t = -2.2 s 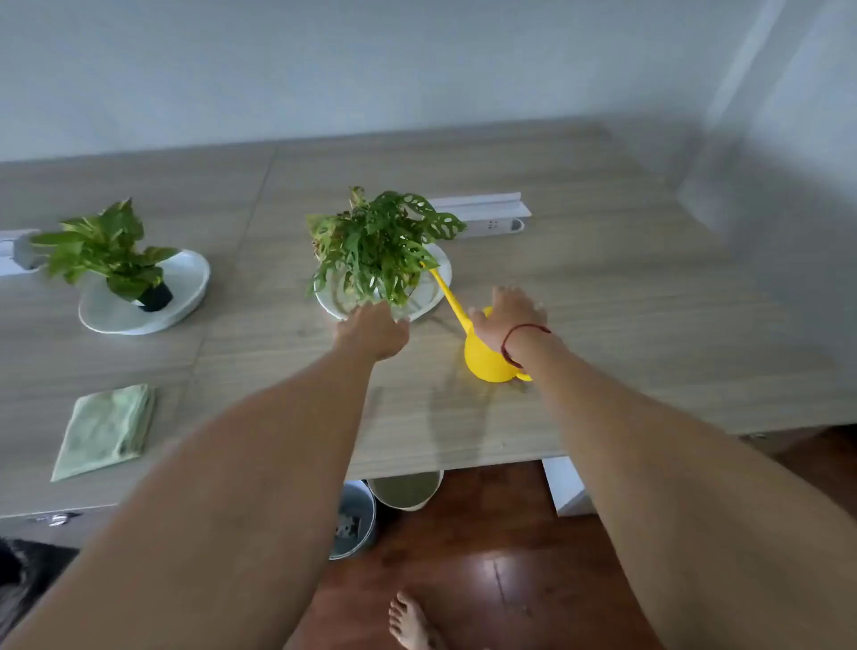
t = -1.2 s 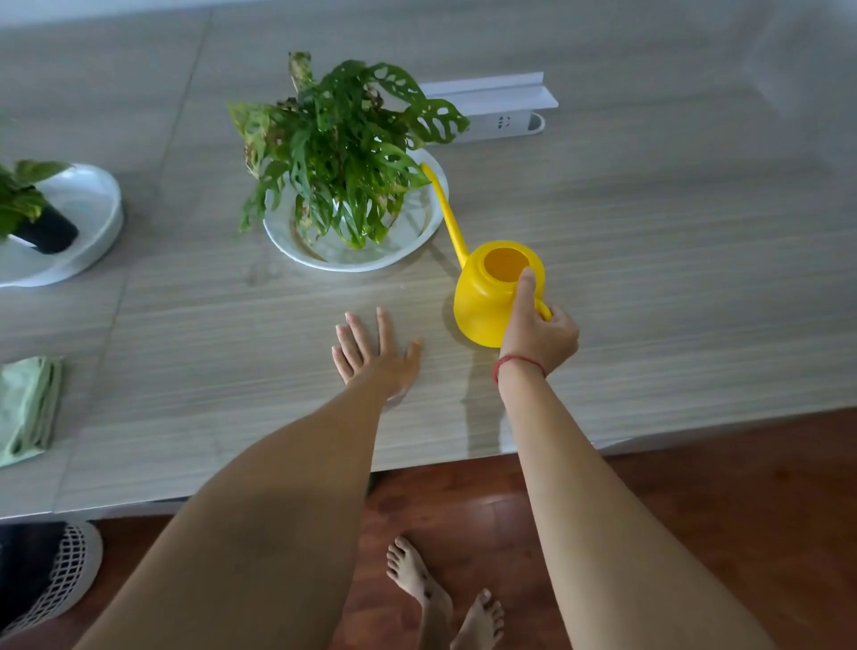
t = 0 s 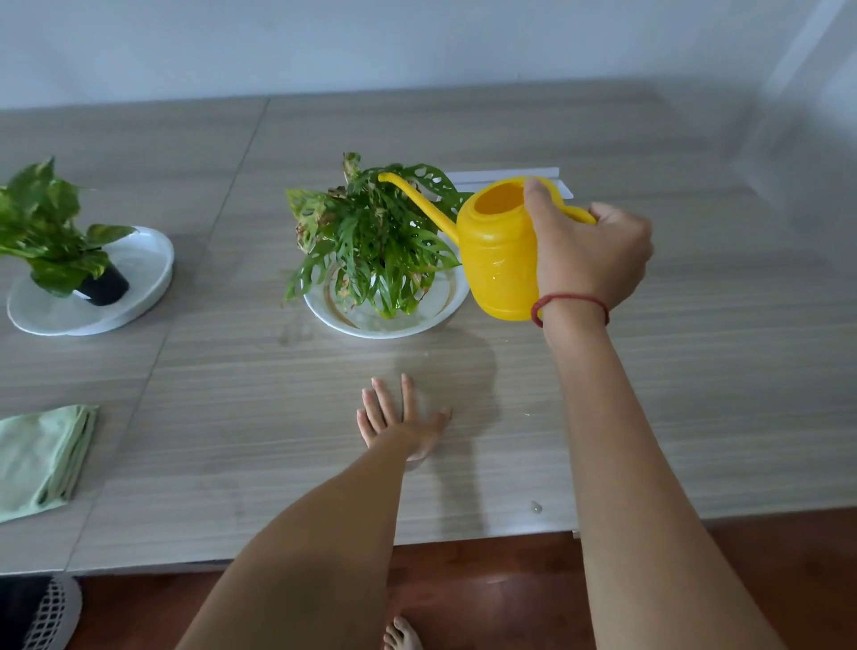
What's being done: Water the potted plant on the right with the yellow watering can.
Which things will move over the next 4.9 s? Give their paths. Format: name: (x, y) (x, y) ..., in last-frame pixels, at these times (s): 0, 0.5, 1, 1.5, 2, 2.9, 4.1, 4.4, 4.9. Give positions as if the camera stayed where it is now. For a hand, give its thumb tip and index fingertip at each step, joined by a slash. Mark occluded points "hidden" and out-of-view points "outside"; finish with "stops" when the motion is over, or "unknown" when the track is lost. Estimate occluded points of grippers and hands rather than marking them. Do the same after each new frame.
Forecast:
yellow watering can: (503, 251) (503, 231) (506, 212) (493, 219) (533, 220) (544, 223) (529, 239) (532, 228) (497, 216)
right hand: (536, 177)/(573, 250) (530, 148)/(577, 221) (536, 124)/(587, 197) (520, 131)/(570, 199) (565, 130)/(615, 206) (579, 133)/(632, 208) (563, 153)/(608, 222) (567, 140)/(610, 213) (529, 132)/(575, 204)

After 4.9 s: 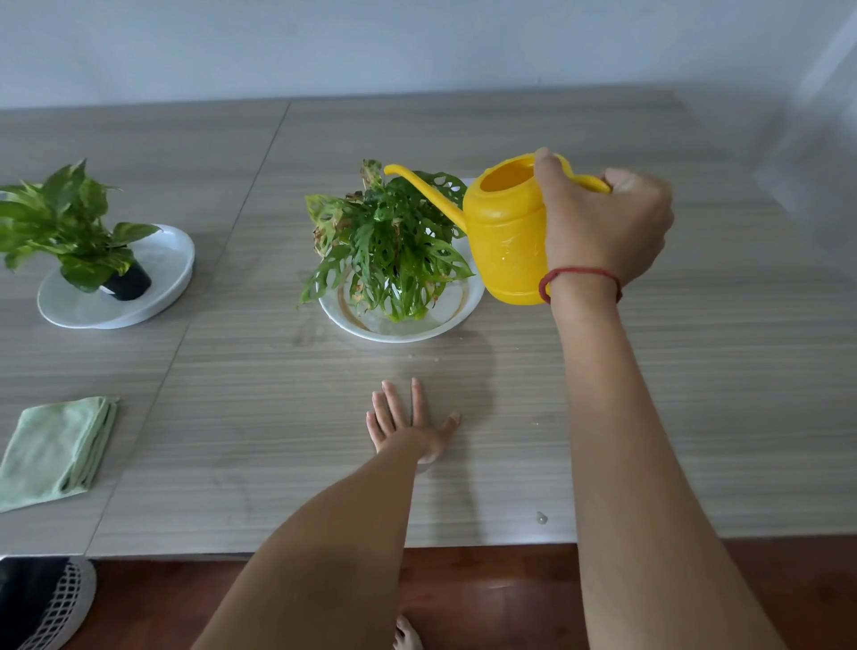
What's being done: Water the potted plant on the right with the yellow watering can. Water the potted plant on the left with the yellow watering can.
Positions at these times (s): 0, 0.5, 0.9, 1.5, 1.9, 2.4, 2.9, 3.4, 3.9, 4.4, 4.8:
yellow watering can: (512, 232) (528, 242) (522, 244) (531, 263) (520, 268) (458, 275) (187, 254) (147, 229) (126, 189) (127, 172) (111, 149)
left hand: (458, 414)/(413, 382) (459, 413)/(413, 381) (459, 414)/(412, 382) (461, 414)/(413, 382) (459, 414)/(414, 383) (407, 398)/(367, 373) (223, 372)/(200, 373) (212, 357)/(170, 353) (226, 349)/(174, 356) stops
right hand: (546, 148)/(591, 221) (570, 164)/(605, 232) (564, 167)/(598, 237) (574, 194)/(614, 261) (561, 198)/(596, 263) (498, 200)/(531, 272) (211, 189)/(250, 239) (161, 176)/(195, 215) (119, 125)/(165, 162) (100, 96)/(142, 118) (93, 74)/(138, 96)

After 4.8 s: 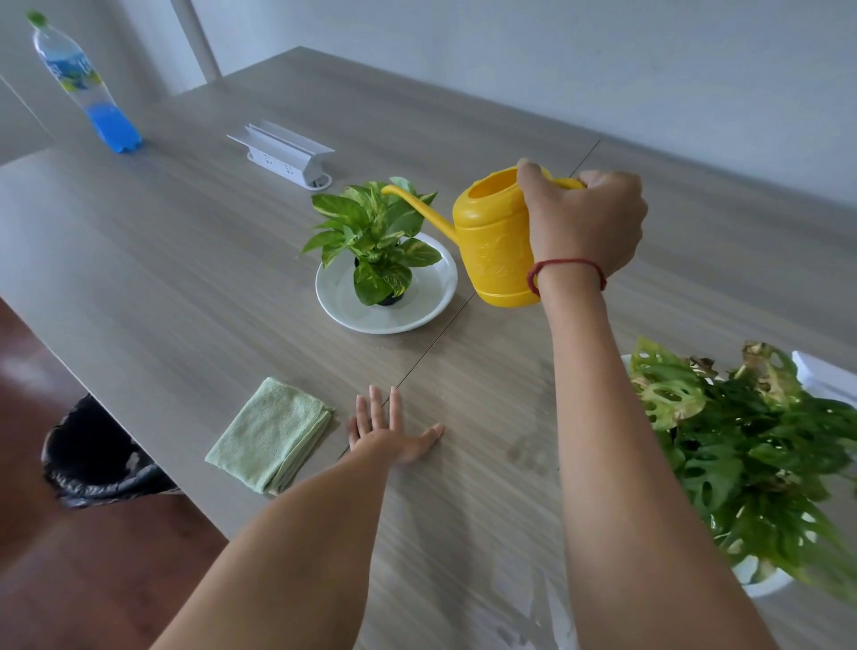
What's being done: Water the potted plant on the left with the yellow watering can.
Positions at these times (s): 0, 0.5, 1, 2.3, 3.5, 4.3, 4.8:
yellow watering can: (498, 240) (502, 255) (494, 237) (510, 257) (496, 245) (493, 240) (471, 241)
right hand: (532, 155)/(572, 204) (533, 171)/(573, 211) (532, 153)/(558, 205) (550, 179)/(588, 237) (526, 157)/(549, 189) (526, 152)/(553, 179) (502, 153)/(529, 182)

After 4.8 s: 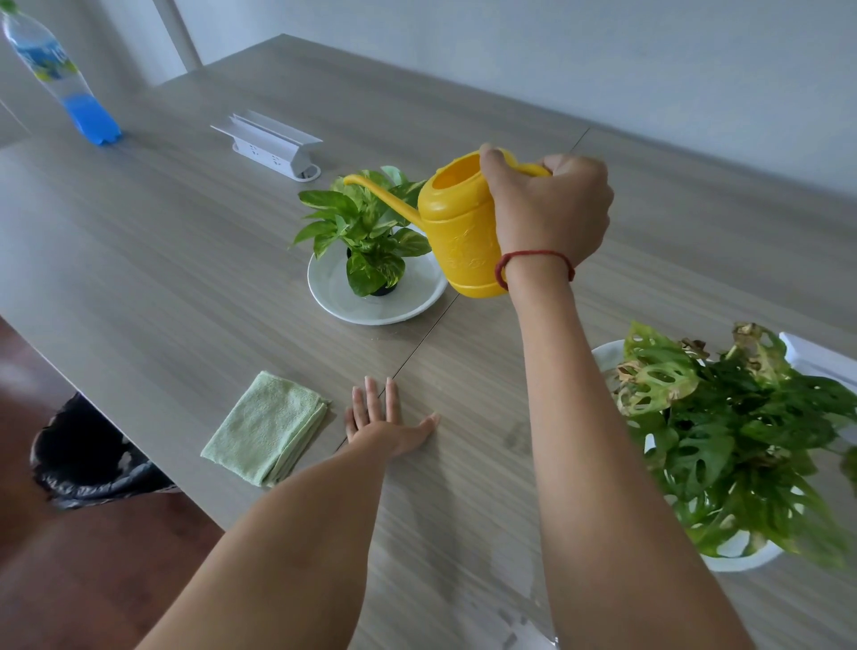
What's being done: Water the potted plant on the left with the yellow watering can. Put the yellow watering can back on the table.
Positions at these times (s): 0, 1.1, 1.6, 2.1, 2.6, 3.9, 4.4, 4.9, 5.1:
yellow watering can: (465, 227) (495, 236) (473, 233) (482, 247) (489, 253) (727, 539) outside outside outside
left hand: (444, 416)/(389, 383) (443, 417)/(389, 382) (442, 416)/(389, 383) (442, 417)/(388, 382) (442, 417)/(389, 383) (558, 542)/(531, 507) outside/(693, 615) outside/(694, 616) outside/(665, 600)
right hand: (494, 136)/(522, 166) (529, 154)/(562, 214) (500, 145)/(532, 172) (503, 160)/(533, 192) (519, 177)/(562, 232) outside outside outside outside

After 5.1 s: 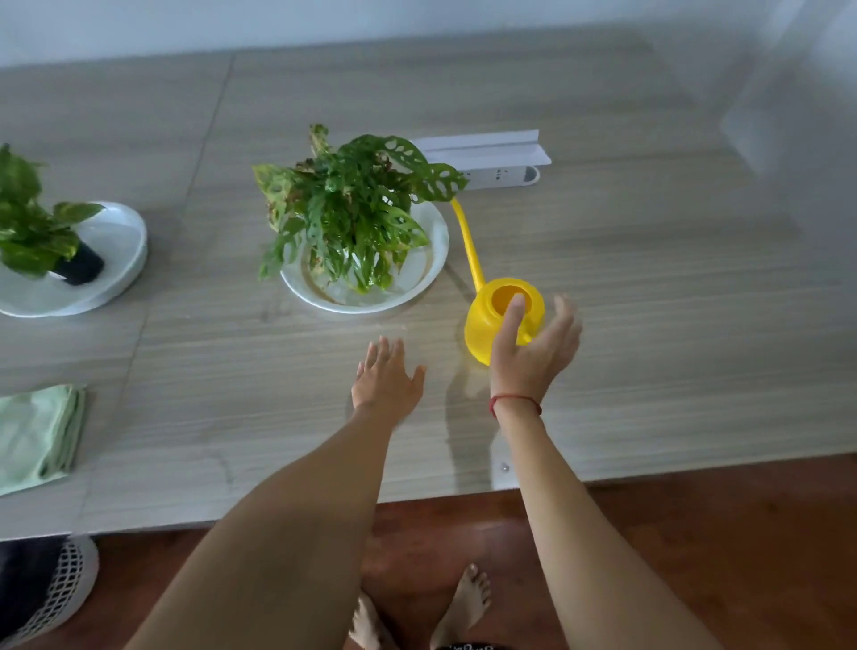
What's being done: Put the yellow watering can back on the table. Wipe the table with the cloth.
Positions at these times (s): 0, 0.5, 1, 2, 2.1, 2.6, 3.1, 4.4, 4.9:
folded light green cloth: (36, 437) (36, 437) (47, 431) (206, 413) (204, 409) (172, 383) (155, 354) (185, 319) (223, 369)
left hand: (419, 361)/(393, 335) (89, 422)/(58, 402) (7, 448)/(3, 421) (94, 407)/(85, 386) (85, 404)/(80, 381) (66, 382)/(70, 362) (55, 359)/(42, 334) (53, 359)/(41, 333) (105, 364)/(107, 337)
right hand: (519, 297)/(542, 300) (142, 383)/(169, 346) (24, 448)/(65, 433) (137, 409)/(152, 370) (136, 406)/(149, 369) (105, 384)/(122, 354) (91, 356)/(111, 331) (131, 319)/(144, 305) (166, 372)/(188, 346)

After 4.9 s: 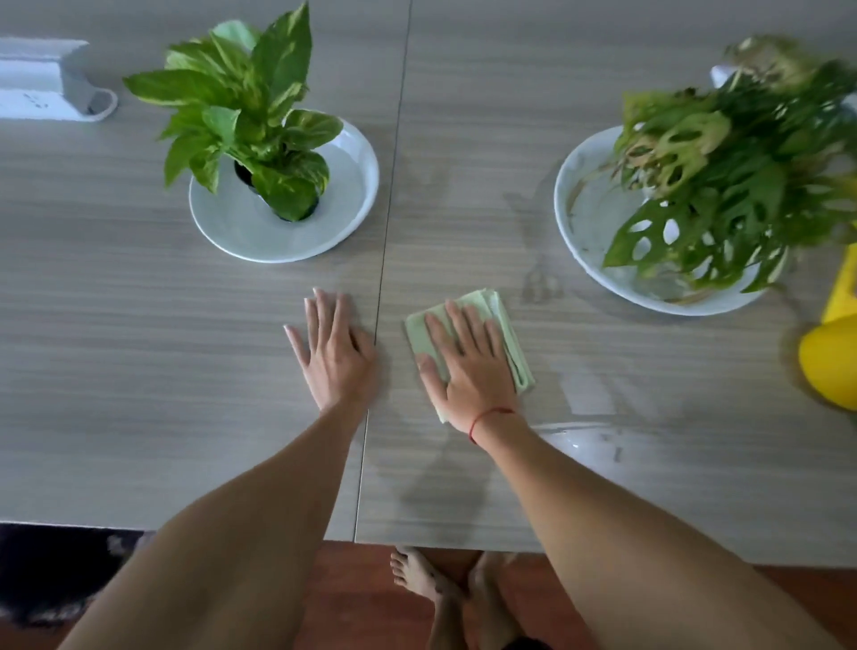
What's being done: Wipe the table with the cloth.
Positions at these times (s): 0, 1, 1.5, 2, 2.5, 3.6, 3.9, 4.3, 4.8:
folded light green cloth: (470, 352) (604, 376) (645, 451) (563, 444) outside (686, 423) (715, 377) (614, 401) (538, 353)
left hand: (351, 334)/(343, 296) (382, 397)/(362, 356) (431, 424)/(403, 388) (427, 425)/(400, 387) (579, 431)/(556, 388) (546, 402)/(527, 370) (481, 338)/(461, 298) (481, 338)/(463, 297) (463, 330)/(456, 298)
right hand: (430, 356)/(437, 320) (561, 368)/(568, 329) (608, 448)/(601, 402) (526, 457)/(516, 411) (827, 506)/(825, 462) (642, 416)/(643, 377) (677, 353)/(693, 323) (578, 409)/(570, 370) (497, 363)/(489, 329)

